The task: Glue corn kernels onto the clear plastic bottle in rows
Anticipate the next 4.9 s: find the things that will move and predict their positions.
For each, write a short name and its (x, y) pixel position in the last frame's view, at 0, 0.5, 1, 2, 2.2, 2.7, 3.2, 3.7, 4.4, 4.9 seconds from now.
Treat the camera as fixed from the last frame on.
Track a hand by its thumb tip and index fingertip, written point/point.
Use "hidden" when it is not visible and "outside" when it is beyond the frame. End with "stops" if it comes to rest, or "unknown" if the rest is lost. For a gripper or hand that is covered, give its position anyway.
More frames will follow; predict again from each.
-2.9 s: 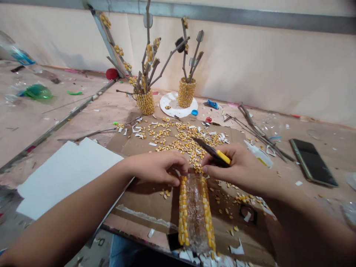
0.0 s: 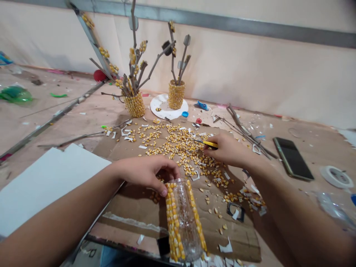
yellow utility knife: hidden (211, 140) (207, 143) (201, 161) (200, 160) (195, 167) (194, 175) (194, 166) (191, 165) (209, 138)
left hand: (168, 202)/(177, 186) (166, 201)/(182, 183) (173, 172)/(180, 167) (183, 162)/(183, 166) (184, 160)/(181, 166) (161, 197)/(175, 180) (173, 197)/(178, 192) (174, 197)/(185, 186) (174, 198)/(183, 192) (162, 197)/(180, 181)

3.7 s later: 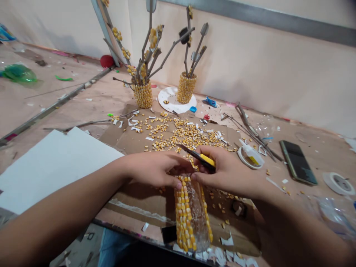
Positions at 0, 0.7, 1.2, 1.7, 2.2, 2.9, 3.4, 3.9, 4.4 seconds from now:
yellow utility knife: (204, 159) (200, 159) (221, 133) (218, 133) (217, 137) (216, 139) (216, 138) (214, 140) (210, 143)
left hand: (181, 188)/(192, 179) (180, 189)/(190, 184) (169, 188)/(188, 173) (174, 144)/(167, 146) (160, 141)/(157, 145) (165, 151)/(166, 154) (178, 150)/(178, 152) (180, 152)/(180, 155) (182, 148)/(182, 151)
right hand: (195, 176)/(195, 169) (193, 176)/(196, 165) (207, 141)/(213, 144) (207, 139)/(213, 144) (205, 141)/(211, 146) (205, 143)/(212, 148) (205, 143)/(214, 148) (203, 144)/(211, 149) (197, 147)/(204, 152)

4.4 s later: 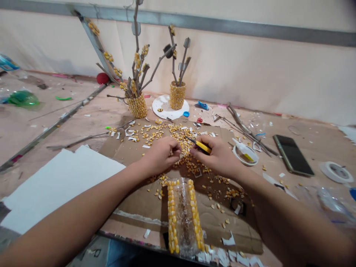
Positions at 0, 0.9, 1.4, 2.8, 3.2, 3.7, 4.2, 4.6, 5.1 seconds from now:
yellow utility knife: (201, 146) (201, 148) (199, 155) (202, 160) (193, 175) (196, 167) (214, 137) (208, 143) (206, 149)
left hand: (178, 153)/(178, 156) (191, 155)/(187, 158) (187, 153)/(182, 155) (174, 187)/(183, 172) (171, 192)/(181, 186) (176, 197)/(187, 187) (171, 199)/(184, 185) (172, 178)/(182, 169) (175, 179)/(179, 174)
right hand: (190, 151)/(197, 155) (187, 152)/(191, 158) (189, 157)/(204, 162) (189, 169)/(195, 175) (192, 183)/(196, 189) (191, 180)/(192, 178) (199, 150)/(206, 152) (202, 152)/(210, 156) (203, 159)/(203, 161)

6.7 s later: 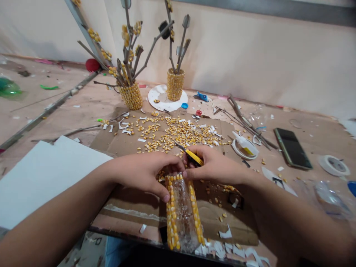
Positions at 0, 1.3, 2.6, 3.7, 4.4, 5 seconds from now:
yellow utility knife: (192, 156) (203, 146) (206, 163) (196, 170) (193, 170) (224, 139)
left hand: (168, 203)/(182, 178) (184, 200)/(183, 180) (185, 203)/(190, 182) (185, 201)/(190, 184) (187, 204)/(190, 186) (179, 164)/(182, 164)
right hand: (183, 177)/(187, 169) (204, 152)/(208, 153) (192, 172)/(193, 178) (198, 173)/(191, 176) (198, 175)/(186, 174) (203, 147)/(205, 148)

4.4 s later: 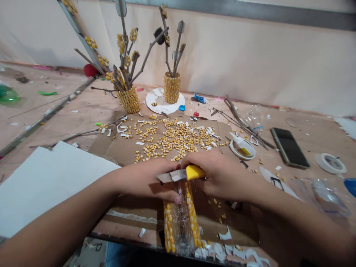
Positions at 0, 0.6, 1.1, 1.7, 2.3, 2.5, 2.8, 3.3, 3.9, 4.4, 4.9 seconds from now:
yellow utility knife: (190, 173) (215, 142) (218, 133) (243, 163) (233, 172) (232, 169) (221, 165) (219, 169) stops
white glue bottle with yellow label: (241, 145) (241, 145) (241, 145) (241, 145) (241, 145) (241, 145) (241, 145) (241, 145) (255, 144) (226, 183) (215, 180)
left hand: (185, 207)/(189, 188) (177, 166)/(180, 166) (165, 133)/(166, 137) (165, 134)/(156, 156) (171, 133)/(160, 154) (169, 134)/(156, 160) (165, 133)/(161, 149) (151, 121)/(146, 153) (157, 200)/(167, 187) (177, 197)/(177, 187) (181, 197)/(180, 188)
right hand: (197, 178)/(184, 176) (200, 149)/(202, 151) (204, 137)/(208, 142) (228, 162)/(234, 170) (222, 173)/(222, 177) (221, 168)/(224, 171) (215, 168)/(216, 162) (241, 143)/(249, 135) (250, 144)/(251, 141) (220, 181)/(220, 179) (228, 173)/(215, 182)

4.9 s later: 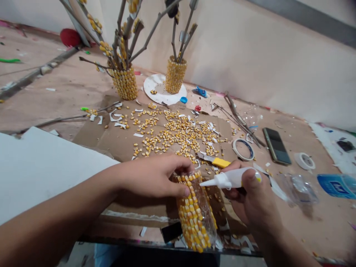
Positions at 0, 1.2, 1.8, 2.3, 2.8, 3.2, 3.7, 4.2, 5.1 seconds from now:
clear plastic bottle covered with corn kernels: (195, 211) (197, 212) (198, 212) (194, 207) (189, 208) stops
white glue bottle with yellow label: (235, 179) (245, 197) (244, 197) (274, 189) (279, 194) (226, 180) (217, 187) stops
left hand: (191, 195)/(187, 185) (190, 200)/(190, 186) (191, 201)/(189, 186) (188, 196)/(188, 181) (183, 198)/(185, 183) (188, 201)/(190, 186) (186, 202)/(194, 186) (191, 208)/(195, 189) (191, 206)/(193, 190)
right hand: (248, 171)/(225, 178) (233, 193)/(227, 184) (231, 190)/(230, 186) (241, 183)/(242, 185) (230, 172)/(234, 176) (205, 162)/(218, 174) (201, 167)/(216, 177) stops

